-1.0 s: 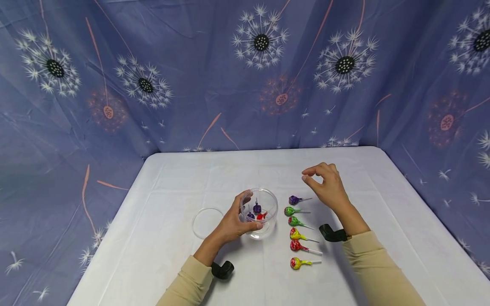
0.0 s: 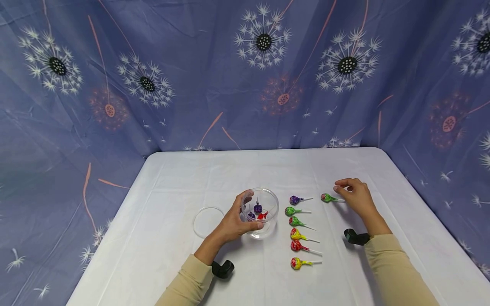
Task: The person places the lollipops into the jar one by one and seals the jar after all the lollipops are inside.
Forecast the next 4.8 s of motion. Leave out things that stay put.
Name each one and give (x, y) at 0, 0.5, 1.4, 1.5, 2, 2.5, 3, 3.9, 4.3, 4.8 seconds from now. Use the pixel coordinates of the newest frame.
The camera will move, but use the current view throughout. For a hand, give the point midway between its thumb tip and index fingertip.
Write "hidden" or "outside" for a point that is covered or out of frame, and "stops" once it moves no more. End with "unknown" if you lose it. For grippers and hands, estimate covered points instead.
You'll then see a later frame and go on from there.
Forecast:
green lollipop: (328, 198) (328, 198) (328, 198) (327, 198) (327, 197) (323, 190) (314, 186) (284, 190) (271, 197) (262, 208)
right hand: (341, 185) (343, 195) (344, 200) (344, 200) (345, 197) (339, 188) (327, 181) (291, 182) (276, 189) (265, 201)

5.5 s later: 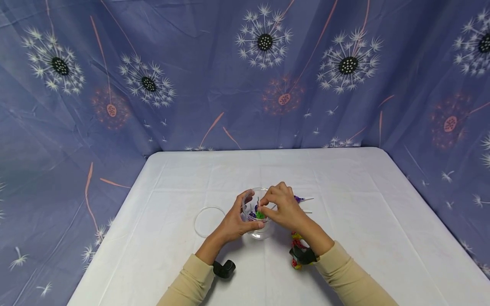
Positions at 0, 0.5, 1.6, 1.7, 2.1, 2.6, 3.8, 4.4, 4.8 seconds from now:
green lollipop: (260, 215) hidden (263, 229) stops
right hand: (263, 210) (262, 211) (288, 209) (292, 212) (300, 231) (308, 251) (315, 265) stops

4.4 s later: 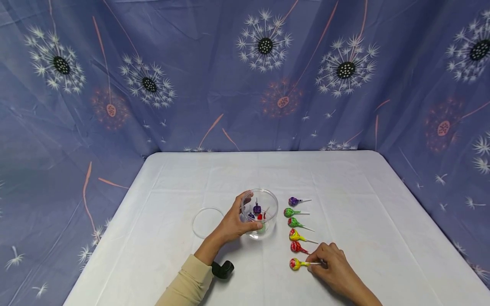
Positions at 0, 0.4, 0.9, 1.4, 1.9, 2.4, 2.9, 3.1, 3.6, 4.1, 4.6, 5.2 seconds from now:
yellow lollipop: (296, 264) (295, 264) (297, 263) (295, 236) (282, 206) (262, 205) (258, 209) (258, 211) (257, 214) stops
right hand: (313, 268) (312, 265) (312, 259) (305, 232) (290, 201) (269, 198) (262, 202) (261, 204) (261, 206) (265, 201) (287, 200) (306, 213)

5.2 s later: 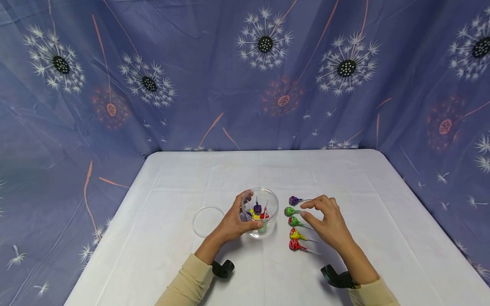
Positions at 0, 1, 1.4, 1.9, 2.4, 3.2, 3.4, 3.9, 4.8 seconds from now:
red lollipop: (295, 245) (295, 245) (295, 245) (296, 245) (297, 246) (295, 222) (291, 210) (271, 200) (260, 206)
right hand: (307, 212) (312, 246) (312, 250) (311, 251) (312, 246) (306, 217) (300, 206) (278, 195) (264, 199)

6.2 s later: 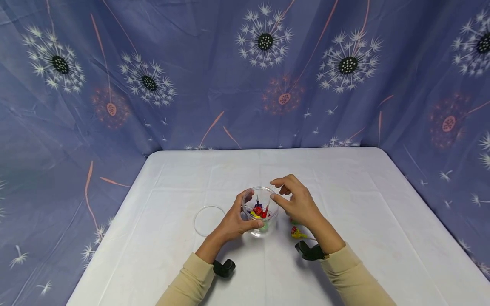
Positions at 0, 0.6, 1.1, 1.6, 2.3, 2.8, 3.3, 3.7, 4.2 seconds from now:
yellow lollipop: (296, 232) (296, 232) (296, 232) (296, 232) (296, 232) (297, 233) (298, 235) (296, 226) (289, 201)
right hand: (276, 191) (302, 210) (310, 228) (311, 237) (312, 239) (311, 239) (311, 233) (308, 224) (297, 197)

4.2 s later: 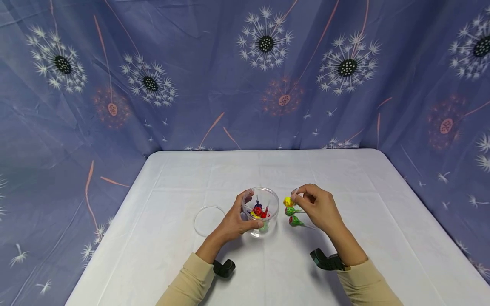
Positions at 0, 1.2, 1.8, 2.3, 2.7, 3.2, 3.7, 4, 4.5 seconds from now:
yellow lollipop: (289, 201) (259, 204) (259, 213) (257, 229) stops
right hand: (297, 197) (263, 197) (264, 204) (267, 199) (285, 197) (300, 204) (309, 217) (310, 222) (312, 226)

